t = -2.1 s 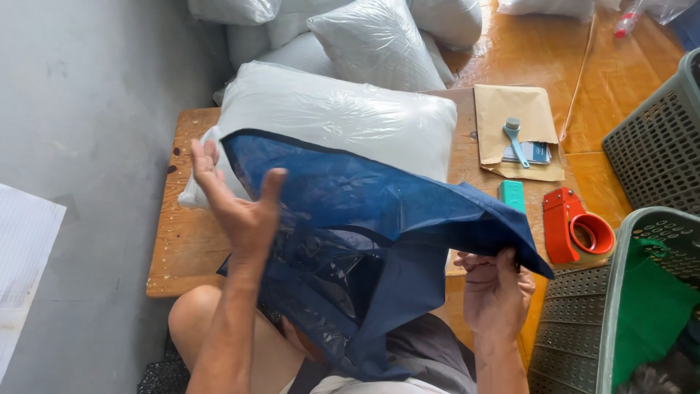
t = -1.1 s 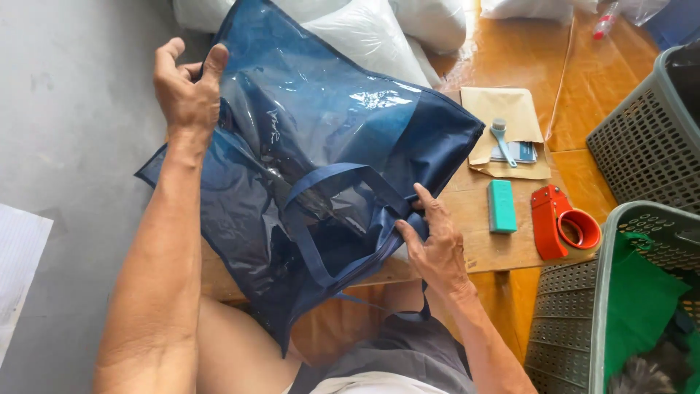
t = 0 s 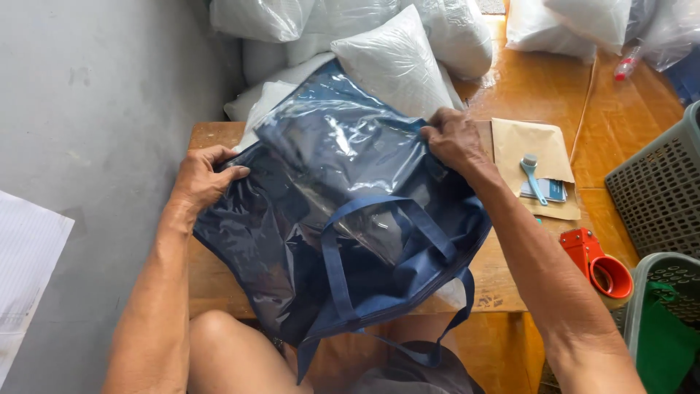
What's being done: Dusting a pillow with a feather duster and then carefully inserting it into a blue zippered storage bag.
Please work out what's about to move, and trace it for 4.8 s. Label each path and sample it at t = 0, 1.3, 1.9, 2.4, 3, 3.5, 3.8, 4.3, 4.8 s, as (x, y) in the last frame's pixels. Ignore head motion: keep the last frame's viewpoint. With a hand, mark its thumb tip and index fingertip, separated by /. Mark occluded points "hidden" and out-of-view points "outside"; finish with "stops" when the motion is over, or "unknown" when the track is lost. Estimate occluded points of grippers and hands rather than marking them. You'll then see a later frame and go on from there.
blue zippered storage bag: (339, 208) (326, 184) (344, 216) (339, 209) (324, 219) (334, 216) (329, 217) (332, 220) (340, 222)
left hand: (252, 172)/(246, 155) (173, 111)/(150, 124) (323, 213)/(297, 160) (263, 208)/(256, 159) (454, 234)/(471, 227) (463, 260)/(451, 241) (454, 250)/(451, 245) (443, 264)/(443, 263) (379, 281)/(366, 278)
right hand: (420, 130)/(428, 122) (492, 90)/(519, 79) (430, 244)/(434, 222) (499, 199)/(490, 192) (450, 238)/(459, 227) (464, 242)/(473, 235) (460, 243)/(469, 236) (465, 242)/(474, 238) (490, 244)/(490, 243)

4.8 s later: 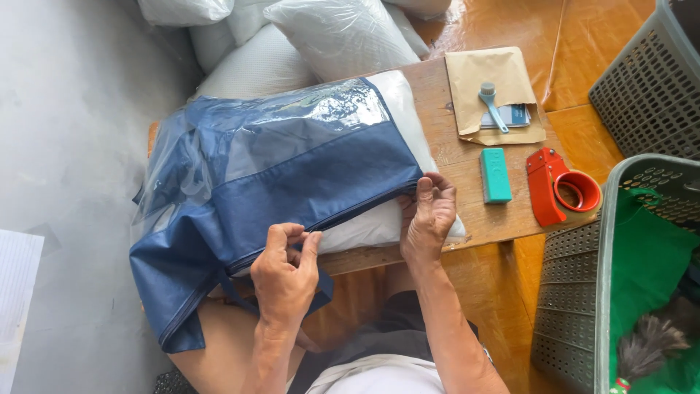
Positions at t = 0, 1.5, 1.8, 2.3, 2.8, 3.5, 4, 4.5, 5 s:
left hand: (317, 235)/(304, 235) (323, 244)/(305, 235) (322, 238)/(317, 229) (331, 237)/(323, 216) (321, 236)/(325, 227) (299, 259)/(294, 253) (299, 244)/(289, 239) (303, 248)/(289, 232) (308, 248)/(292, 231)
right hand: (426, 180)/(431, 178) (330, 230)/(336, 208) (331, 230)/(334, 216) (334, 224)/(334, 223) (328, 224)/(333, 222) (316, 232)/(336, 218) stops

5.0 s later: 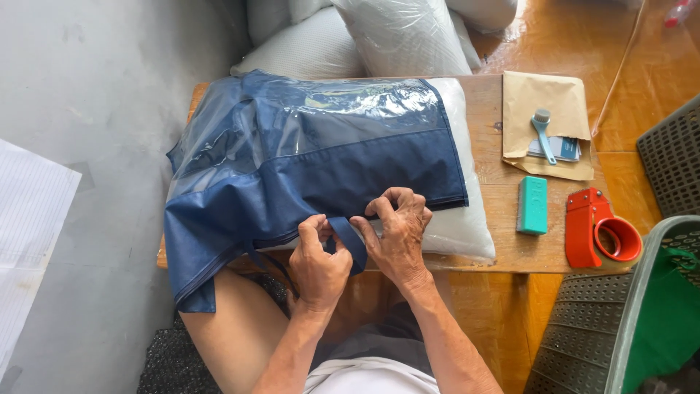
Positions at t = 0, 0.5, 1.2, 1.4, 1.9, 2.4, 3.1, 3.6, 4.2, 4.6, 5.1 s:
blue zippered storage bag: (306, 164) (300, 163) (289, 170) (289, 171) (291, 171) (292, 166) (288, 157) (288, 167) stops
left hand: (335, 237)/(324, 217) (298, 247)/(288, 237) (213, 274)/(183, 272) (190, 279)/(199, 268) (227, 260)/(220, 254) (235, 245)/(216, 246) (159, 273)/(157, 263) (135, 301)/(101, 287) (240, 273)/(248, 247) (247, 250)/(244, 256) (238, 232)/(230, 220)
right hand: (351, 219)/(370, 219) (348, 217)/(369, 215) (353, 220)/(369, 214) (352, 222)/(368, 216) (347, 224)/(366, 220) (357, 214)/(369, 214) (368, 196)/(375, 206) (363, 215)/(375, 217) (336, 240)/(329, 242) (334, 178)/(346, 193) (328, 175)/(345, 193)

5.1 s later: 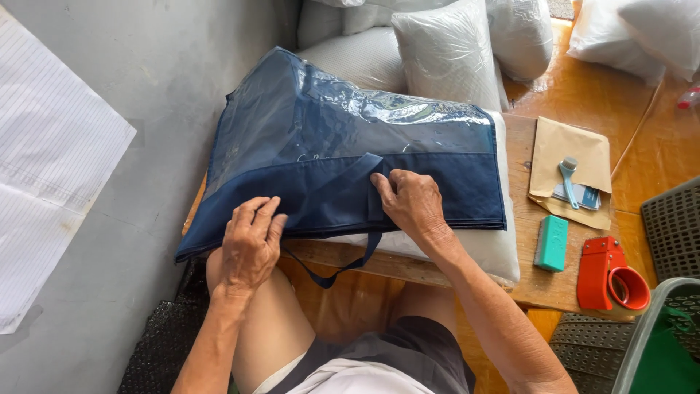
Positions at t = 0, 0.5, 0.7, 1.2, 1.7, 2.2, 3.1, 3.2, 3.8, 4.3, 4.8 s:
blue zippered storage bag: (345, 159) (352, 155) (353, 152) (354, 153) (355, 169) (354, 183) (358, 171) (365, 152) (385, 99) (411, 41) (397, 82)
white plastic-wrapped pillow: (487, 246) (487, 246) (487, 246) (487, 246) (431, 252) (382, 198) stops
left hand: (284, 214)/(278, 201) (320, 235)/(308, 204) (275, 183)/(264, 178) (292, 188)/(236, 145) (288, 193)/(267, 186) (261, 191)/(212, 167) (308, 188)/(303, 202) (315, 161)/(322, 184) (253, 101)/(236, 112) outside (316, 47)/(300, 45)
right hand: (379, 177)/(390, 197) (380, 176)/(388, 193) (379, 175)/(388, 193) (381, 182)/(392, 192) (503, 218)/(493, 214) (459, 253)/(478, 229) (458, 213)/(452, 206) (505, 181)/(503, 166) (542, 150)/(552, 131) (577, 86)/(572, 73) (520, 147)/(525, 135)

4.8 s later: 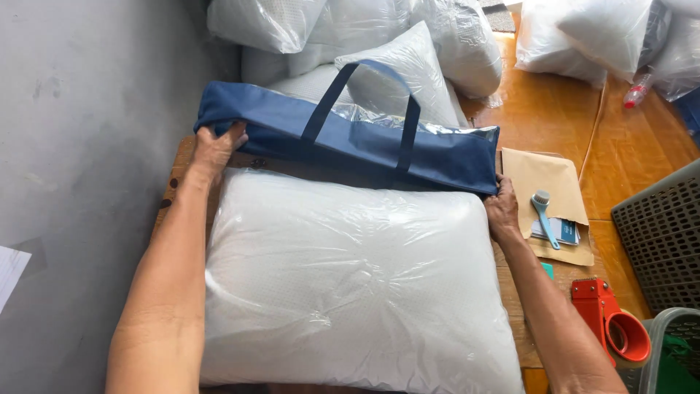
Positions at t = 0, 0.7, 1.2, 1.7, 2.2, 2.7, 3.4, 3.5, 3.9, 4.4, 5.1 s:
blue zippered storage bag: (350, 137) (346, 161) (357, 167) (360, 178) (342, 180) (348, 169) (371, 183) (370, 184) (380, 189) (371, 181) (368, 176)
white plastic-wrapped pillow: (352, 279) (352, 279) (352, 279) (352, 279) (352, 279) (345, 272) (352, 276) (353, 275) (353, 278) (350, 263) (359, 245)
left hand: (252, 116)/(235, 112) (243, 148)/(228, 174) (246, 168)/(243, 186) (234, 207)/(222, 198) (224, 203)/(194, 173) (226, 217)/(196, 220) (407, 294)/(377, 229) (411, 301)/(374, 229) (190, 179)/(190, 167) (208, 191)/(213, 178) (211, 217)/(219, 216)
right hand: (490, 188)/(493, 174) (478, 197)/(474, 190) (507, 236)/(505, 210) (507, 248)/(513, 228) (501, 266)/(499, 225) (491, 242)/(486, 207) (490, 293)/(485, 271) (490, 294)/(482, 271) (335, 353)/(360, 270) (296, 332)/(297, 267) (354, 244)/(371, 195)

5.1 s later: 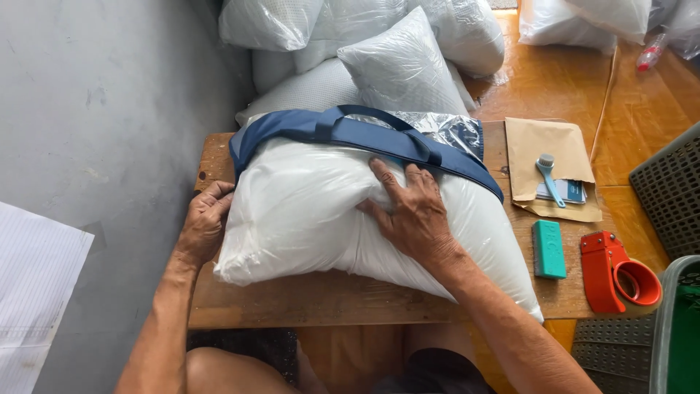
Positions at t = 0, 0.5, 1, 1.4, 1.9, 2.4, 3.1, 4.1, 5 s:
blue zippered storage bag: (366, 137) (363, 164) (357, 165) (352, 158) (357, 157) (386, 164) (377, 137) (365, 158) (362, 150)
white plastic-wrapped pillow: (366, 208) (363, 235) (359, 238) (366, 237) (366, 237) (362, 232) (362, 210) (377, 234) (374, 198)
left hand: (236, 193)/(242, 192) (203, 239)/(204, 240) (454, 350)/(473, 278) (463, 299)/(468, 252) (454, 282)/(459, 239) (443, 251)/(429, 212) (444, 211)/(450, 185) (244, 222)/(241, 206) (246, 238)/(249, 234)
right hand: (361, 203)/(372, 159) (325, 279)/(337, 209) (498, 223)/(495, 216) (490, 203)/(484, 199) (496, 206)/(485, 205) (517, 230)/(507, 230) (449, 216)/(454, 216) (320, 344)/(318, 299) (308, 220)/(281, 186)

